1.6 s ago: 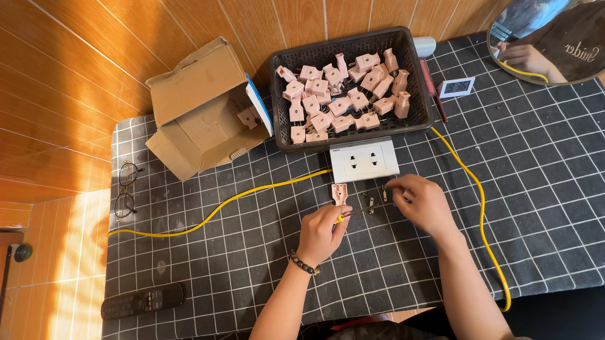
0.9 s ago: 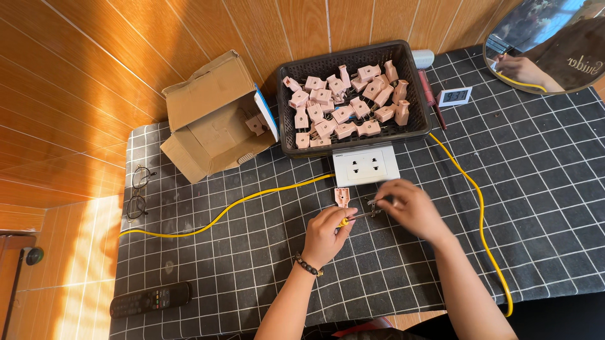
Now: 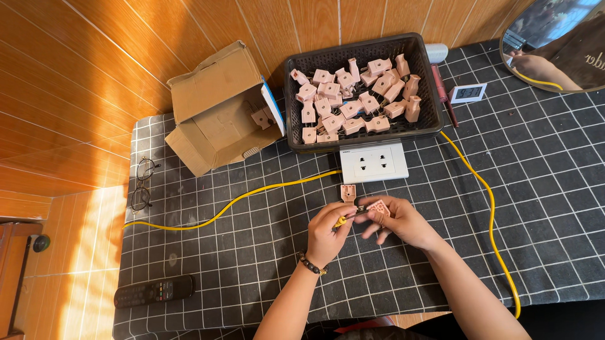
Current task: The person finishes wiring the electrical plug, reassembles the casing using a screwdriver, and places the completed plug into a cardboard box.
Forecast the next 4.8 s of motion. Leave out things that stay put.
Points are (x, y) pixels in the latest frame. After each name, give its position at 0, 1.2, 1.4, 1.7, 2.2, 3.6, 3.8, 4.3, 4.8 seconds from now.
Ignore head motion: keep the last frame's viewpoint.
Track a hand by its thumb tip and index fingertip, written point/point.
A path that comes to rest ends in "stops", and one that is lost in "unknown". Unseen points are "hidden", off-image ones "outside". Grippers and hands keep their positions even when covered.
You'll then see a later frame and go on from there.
yellow and blue screwdriver: (343, 220) (351, 222) (349, 220) (348, 216) (335, 199) (350, 208) (349, 207) (349, 209) (336, 204)
pink plug base half: (378, 209) (374, 219) (374, 219) (370, 215) (378, 198) (394, 186) (393, 186) (394, 186) (385, 199)
metal plug prong: (361, 208) hidden hidden hidden (373, 188) (387, 178) (387, 178) (388, 178) (378, 190)
left hand: (352, 212)/(356, 208) (362, 218)/(364, 216) (360, 216)/(361, 214) (358, 213)/(358, 210) (339, 207)/(334, 190) (349, 211)/(350, 203) (345, 210)/(350, 203) (343, 209)/(349, 202) (329, 205)/(335, 199)
right hand: (367, 214)/(357, 205) (358, 230)/(352, 225) (357, 224)/(360, 234) (358, 218)/(369, 238) (375, 200)/(372, 191) (393, 190)/(395, 178) (392, 190)/(394, 178) (393, 191)/(395, 179) (381, 198)/(378, 201)

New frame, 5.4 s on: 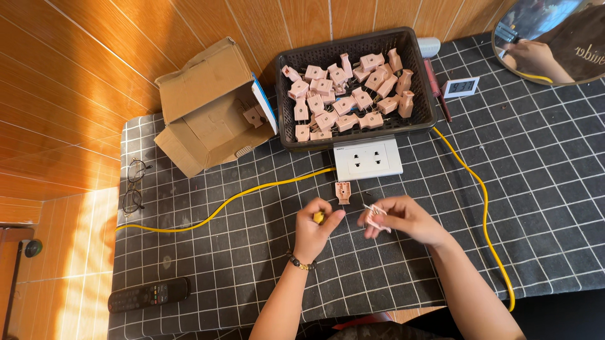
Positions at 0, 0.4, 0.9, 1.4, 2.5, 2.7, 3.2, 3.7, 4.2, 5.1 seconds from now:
yellow and blue screwdriver: (320, 217) (332, 230) (322, 230) (333, 236) (340, 239) (337, 237) (334, 213) (344, 210) (344, 208) (343, 204)
pink plug base half: (376, 217) (378, 220) (371, 203) (365, 210) (362, 215) (362, 213) (379, 190) (390, 181) stops
metal plug prong: (367, 207) (374, 208) (369, 190) (359, 200) (356, 206) (356, 205) (381, 181) (392, 172) (392, 172) (385, 173)
metal plug prong: (363, 204) (357, 207) (349, 212) (355, 210) (352, 212) (350, 211) (371, 180) (382, 169) (386, 167) (380, 171)
left hand: (341, 208)/(337, 212) (355, 218)/(362, 211) (338, 209)/(344, 207) (345, 208)/(352, 207) (344, 211)/(354, 211) (341, 207)/(351, 206) (346, 216)/(340, 196) (345, 217)/(341, 207) (343, 212)/(341, 207) (339, 204)/(340, 204)
right hand: (372, 217)/(364, 224) (379, 216)/(366, 224) (371, 202)/(362, 206) (365, 202)/(354, 208) (358, 220)/(352, 215) (358, 218)/(355, 216) (373, 194)/(373, 191) (384, 185)/(386, 183) stops

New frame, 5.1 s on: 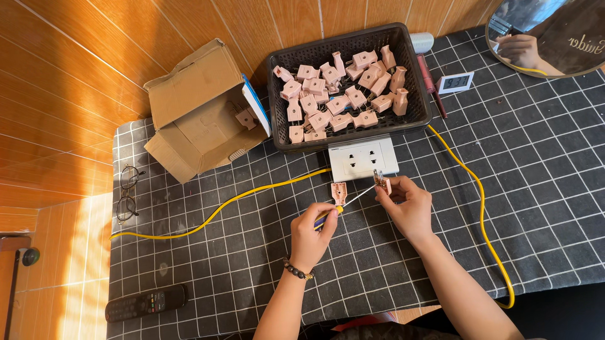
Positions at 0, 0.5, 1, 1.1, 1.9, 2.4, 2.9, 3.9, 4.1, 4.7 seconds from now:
yellow and blue screwdriver: (339, 209) (340, 211) (342, 213) (341, 213) (344, 215) (352, 222) (374, 241) (356, 241) stops
pink plug base half: (383, 184) (382, 184) (381, 185) (380, 186) (380, 187) (398, 176) (391, 179) (382, 182) (378, 186) (369, 199)
pink plug cover half: (338, 192) (338, 192) (338, 192) (338, 192) (338, 192) (338, 192) (338, 192) (338, 202) (341, 203) (348, 209)
metal plug prong: (381, 175) (379, 176) (377, 177) (376, 177) (375, 178) (402, 167) (394, 168) (384, 172) (379, 175) (371, 187)
metal plug prong: (375, 176) (374, 176) (373, 177) (372, 177) (371, 178) (394, 166) (386, 168) (377, 173) (371, 176) (364, 187)
left hand: (335, 209)/(337, 209) (334, 208)/(336, 204) (334, 209)/(335, 204) (335, 210)/(337, 205) (330, 208)/(331, 200) (347, 214)/(347, 206) (358, 220)/(360, 216) (345, 214)/(341, 199) (348, 213)/(342, 200) (355, 222)/(344, 197)
right hand: (377, 187)/(382, 184) (377, 188)/(382, 186) (377, 188)/(382, 186) (376, 188)/(381, 186) (374, 190)/(379, 188) (391, 178)/(394, 175) (384, 182)/(387, 179) (375, 186)/(378, 184) (371, 189)/(373, 188) (366, 197)/(358, 200)

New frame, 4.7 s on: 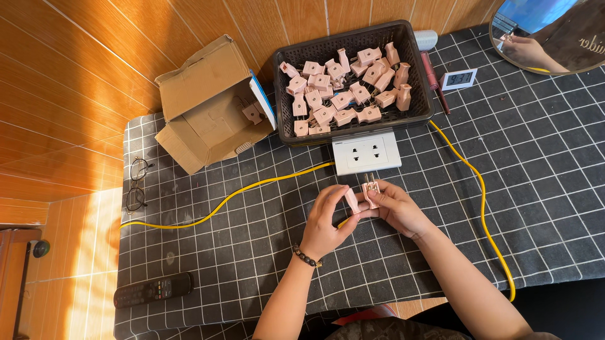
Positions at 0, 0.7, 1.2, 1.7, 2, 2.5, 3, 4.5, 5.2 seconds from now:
pink plug base half: (372, 192) (368, 191) (364, 199) (360, 198) (391, 173) (381, 174) (369, 182) (357, 193) (346, 187)
pink plug cover half: (351, 200) (359, 201) (363, 202) (360, 200) (391, 174) (382, 175) (369, 183) (357, 194) (347, 188)
metal plug prong: (373, 179) (368, 179) hidden hidden hidden (387, 162) (373, 169) hidden hidden
metal plug prong: (367, 179) (361, 179) hidden hidden hidden (379, 160) (365, 170) hidden hidden
left hand: (358, 213)/(347, 188) (360, 213)/(354, 189) (361, 213)/(360, 192) (352, 206)/(352, 186) (360, 199)/(362, 189) (353, 193)/(352, 192) (347, 201)/(343, 199) (363, 201)/(354, 183) (348, 191)/(346, 181)
right hand: (369, 190)/(361, 192) (364, 190)/(356, 191) (361, 199)/(351, 192) (357, 208)/(351, 197) (384, 176)/(384, 171) (375, 178)/(376, 174) (363, 190)/(364, 183) (358, 207)/(356, 190) (367, 196)/(364, 179)

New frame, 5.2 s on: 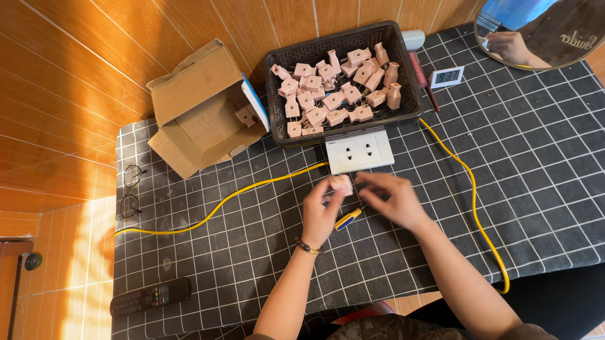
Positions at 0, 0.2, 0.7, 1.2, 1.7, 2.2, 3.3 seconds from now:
right hand: (363, 193)/(359, 176) (393, 186)/(390, 180) (393, 194)/(394, 192) (400, 196)/(403, 197) (385, 185)/(389, 186) (346, 183)/(351, 163) (345, 195)/(341, 172)

